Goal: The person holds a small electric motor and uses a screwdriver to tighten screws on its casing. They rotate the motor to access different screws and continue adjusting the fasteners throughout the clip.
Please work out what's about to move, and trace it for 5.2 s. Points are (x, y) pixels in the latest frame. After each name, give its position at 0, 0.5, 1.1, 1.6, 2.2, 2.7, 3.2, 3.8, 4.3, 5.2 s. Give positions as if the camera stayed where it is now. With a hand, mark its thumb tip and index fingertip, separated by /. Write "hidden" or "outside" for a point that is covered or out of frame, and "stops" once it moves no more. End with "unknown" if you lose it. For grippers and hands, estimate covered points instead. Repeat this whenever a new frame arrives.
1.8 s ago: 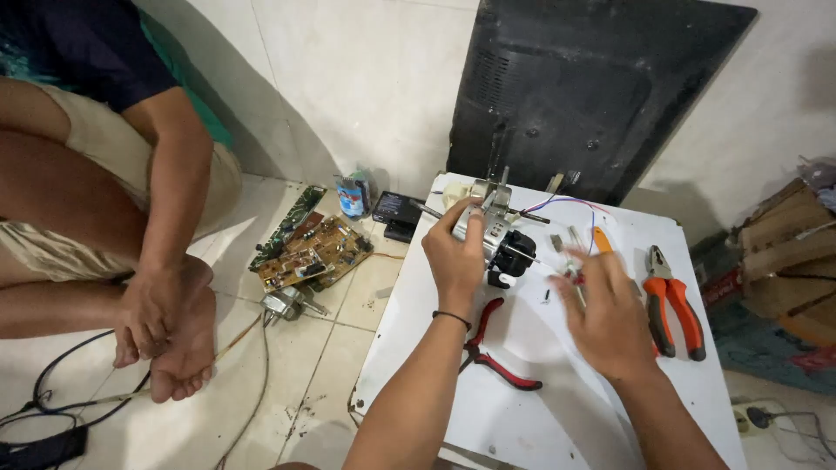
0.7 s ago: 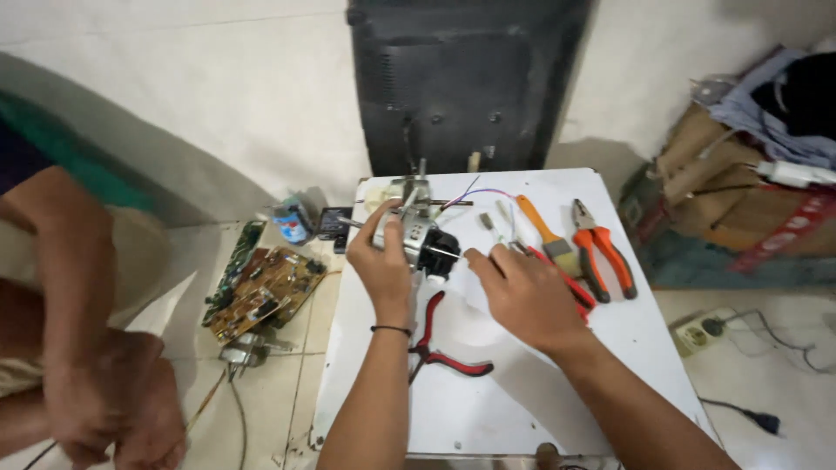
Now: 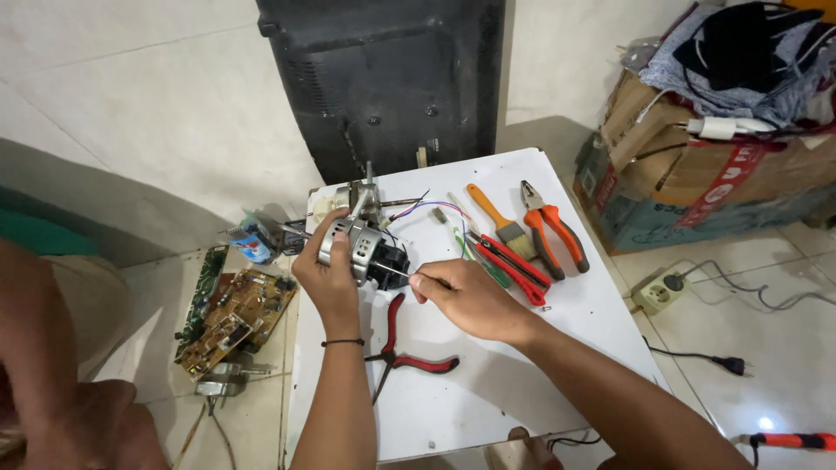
silver motor with black gearbox: (361, 252) (366, 254) (360, 254) (371, 256) (388, 234) (335, 231) (336, 238) stops
small red-handled screwdriver: (411, 277) (408, 276) (409, 269) (419, 278) (441, 227) (446, 255) (461, 251) (445, 270) (488, 236) (493, 268)
left hand: (343, 239)/(349, 213) (349, 239)/(353, 211) (342, 239)/(345, 212) (341, 228)/(359, 210) (374, 225)/(369, 194) (280, 229)/(309, 221) (270, 231)/(299, 220) (278, 232)/(296, 224) (272, 226)/(300, 218) (278, 242)/(286, 229)
right hand: (424, 280)/(424, 305) (413, 278)/(442, 311) (417, 275)/(441, 293) (387, 298)/(379, 238) (407, 261)/(417, 215) (427, 262)/(427, 261) (462, 279)/(474, 272) (447, 280)/(448, 277) (474, 266)/(477, 257) (491, 300)/(493, 280)

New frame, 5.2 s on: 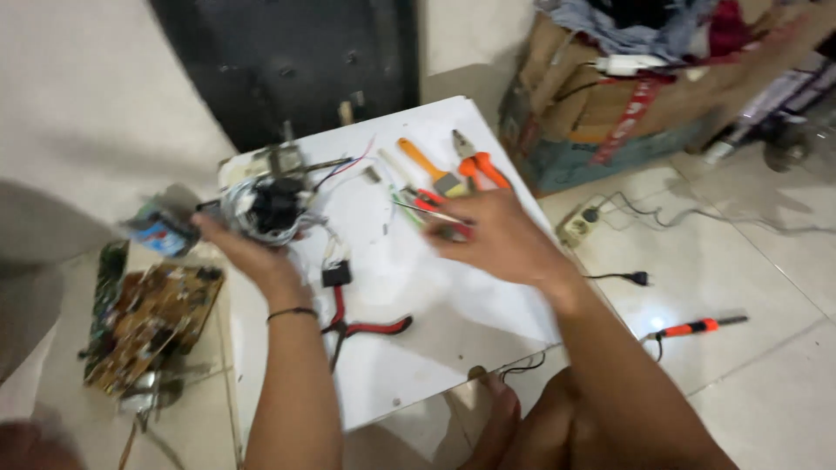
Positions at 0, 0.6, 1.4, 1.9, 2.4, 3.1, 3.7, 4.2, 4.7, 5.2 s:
silver motor with black gearbox: (268, 210) (265, 206) (274, 207) (282, 205) (299, 198) (300, 198) (295, 199) (282, 200) (273, 202) (272, 203)
small red-handled screwdriver: (439, 217) (338, 251) (342, 247) (331, 246) (340, 240) (345, 242) (350, 244) (353, 243) (348, 204) (347, 204)
left hand: (189, 219)/(198, 205) (221, 211)/(227, 185) (234, 216)/(245, 198) (241, 193)/(250, 178) (260, 184)/(268, 171) (263, 181)/(274, 173) (259, 183)/(269, 175) (247, 185)/(264, 179) (230, 193)/(245, 173) (230, 196)/(243, 175)
right hand: (441, 250)/(440, 229) (343, 243)/(332, 214) (337, 234)/(321, 222) (317, 232)/(307, 234) (333, 213)/(316, 224) (341, 206)/(327, 216) (336, 210)/(329, 219) (322, 226)/(320, 203) (365, 207)/(339, 198) (363, 208)/(338, 200)

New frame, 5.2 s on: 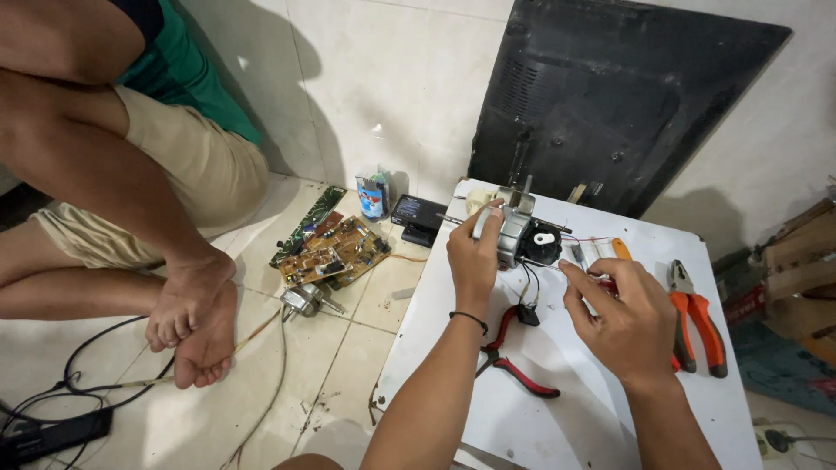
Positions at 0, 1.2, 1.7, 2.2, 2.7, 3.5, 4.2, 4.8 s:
small red-handled screwdriver: (572, 272) (571, 275) (571, 273) (578, 277) (571, 273) (577, 272) (562, 289) (555, 286)
left hand: (496, 215)/(507, 204) (501, 214)/(508, 205) (499, 211)/(501, 202) (500, 211)/(501, 204) (504, 212)/(505, 203) (499, 212)/(503, 204) (523, 223)/(518, 205) (518, 222)/(517, 204)
right hand: (582, 283)/(569, 265) (579, 288)/(586, 268) (580, 276)/(591, 275) (580, 282)/(593, 277) (576, 278)/(581, 279) (584, 285)/(584, 266) (568, 297)/(563, 305) (562, 293)/(557, 305)

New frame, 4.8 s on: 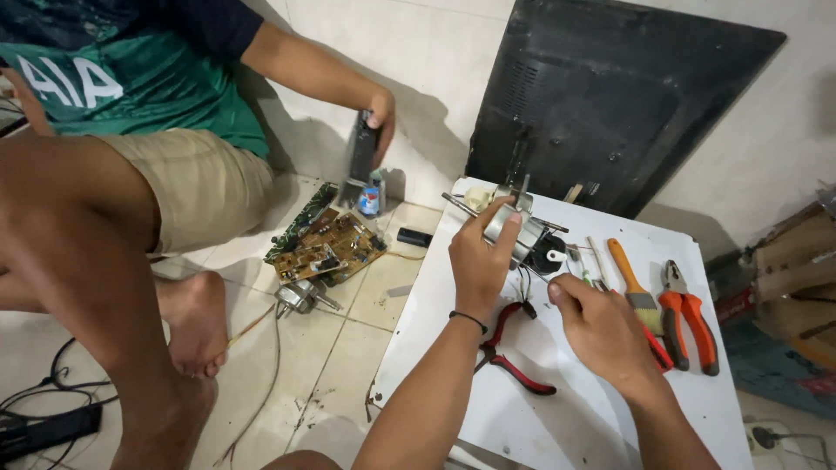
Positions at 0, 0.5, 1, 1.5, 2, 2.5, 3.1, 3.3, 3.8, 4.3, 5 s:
left hand: (515, 220)/(514, 203) (509, 215)/(503, 198) (522, 226)/(513, 204) (512, 220)/(502, 200) (509, 218)/(500, 197) (508, 221)/(499, 202) (520, 225)/(512, 207) (520, 226)/(512, 206) (515, 220)/(505, 201) (509, 220)/(507, 200) (504, 216)/(495, 199)
right hand: (559, 291)/(554, 303) (556, 279)/(562, 289) (544, 288)/(558, 327) (553, 296)/(556, 299) (561, 283)/(567, 275) (551, 283)/(569, 296) (549, 292)/(553, 309) (545, 291)/(552, 306) (548, 292)/(557, 293) (564, 283)/(572, 285) (559, 288)/(570, 292)

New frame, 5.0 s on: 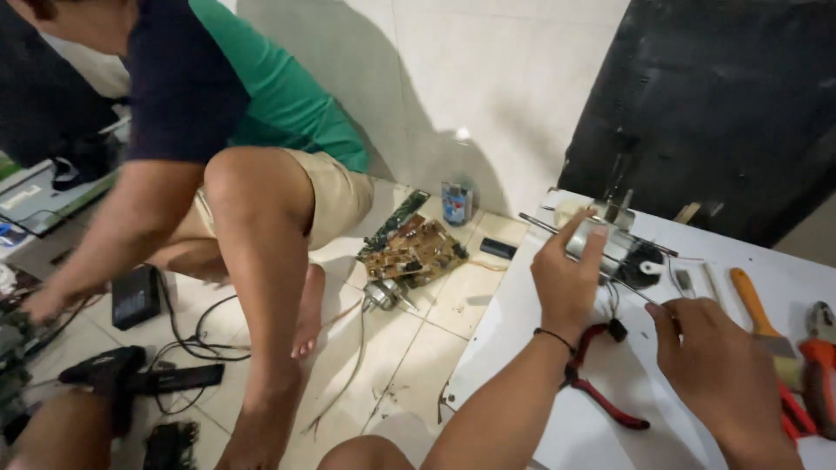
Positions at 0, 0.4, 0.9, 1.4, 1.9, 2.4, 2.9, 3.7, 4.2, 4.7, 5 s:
silver motor with black gearbox: (609, 251) (612, 256) (625, 266) (625, 265) (620, 255) (639, 275) (638, 265) (637, 275) (623, 264) (612, 260) (616, 263)
small red-handled screwdriver: (653, 304) (650, 306) (640, 313) (639, 314) (650, 304) (709, 326) (709, 330) (711, 335) (729, 322) (667, 331) (651, 316)
left hand: (602, 233)/(592, 215) (604, 238)/(592, 223) (619, 246)/(612, 226) (622, 248)/(616, 225) (610, 234)/(604, 208) (634, 250)/(641, 224) (632, 245)/(629, 218) (639, 254)/(640, 231) (598, 228)/(622, 223) (584, 214)/(599, 227) (594, 220)/(615, 230)
right hand: (661, 319)/(675, 325) (663, 317)/(673, 333) (651, 319)/(670, 354) (644, 316)/(649, 364) (652, 309)/(665, 341) (640, 312)/(685, 271) (675, 300)/(688, 286) (674, 311)/(668, 295) (684, 302)/(697, 280) (631, 314)/(654, 303) (636, 316)/(635, 305)

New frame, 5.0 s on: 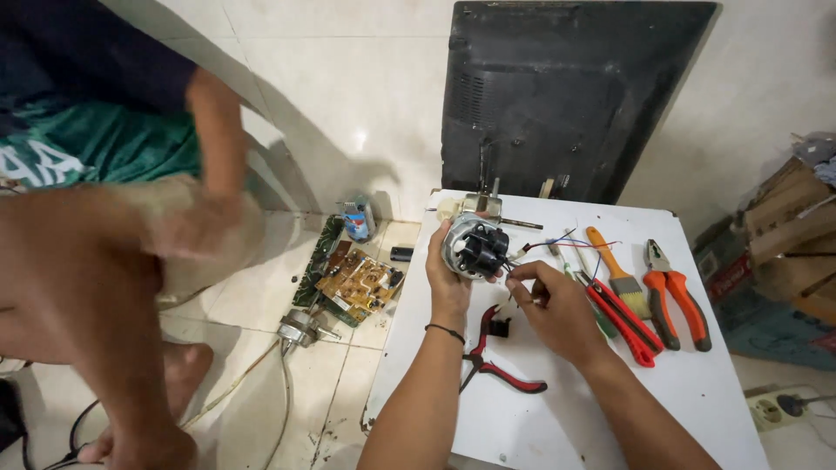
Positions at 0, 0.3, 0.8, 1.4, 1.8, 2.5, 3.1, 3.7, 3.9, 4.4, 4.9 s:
silver motor with black gearbox: (475, 247) (467, 245) (459, 244) (466, 246) (454, 249) (468, 241) (603, 243) (495, 53) (456, 23) (430, 119) (479, 184)
small red-handled screwdriver: (526, 283) (530, 276) (533, 274) (539, 267) (552, 253) (576, 257) (545, 277) (520, 293) stops
silver motor with cream gearbox: (475, 208) (475, 208) (475, 208) (475, 208) (475, 208) (475, 208) (475, 208) (475, 208) (475, 208) (522, 212) (647, 185)
left hand: (449, 213)/(468, 218) (432, 217)/(468, 217) (427, 223)/(454, 212) (427, 222)/(458, 211) (412, 223)/(461, 211) (425, 220)/(451, 200) (611, 238)/(590, 192) (508, 43)/outside (484, 6)/outside (458, 109)/(430, 82) (499, 188)/(493, 153)
right hand: (513, 287)/(511, 278) (518, 282)/(511, 276) (525, 280)/(525, 273) (534, 267)/(533, 268) (549, 259)/(540, 259) (529, 274)/(521, 271) (621, 265)/(605, 229) (519, 268)/(530, 242) (510, 240)/(516, 210) (546, 234)/(544, 241) (631, 234)/(613, 232)

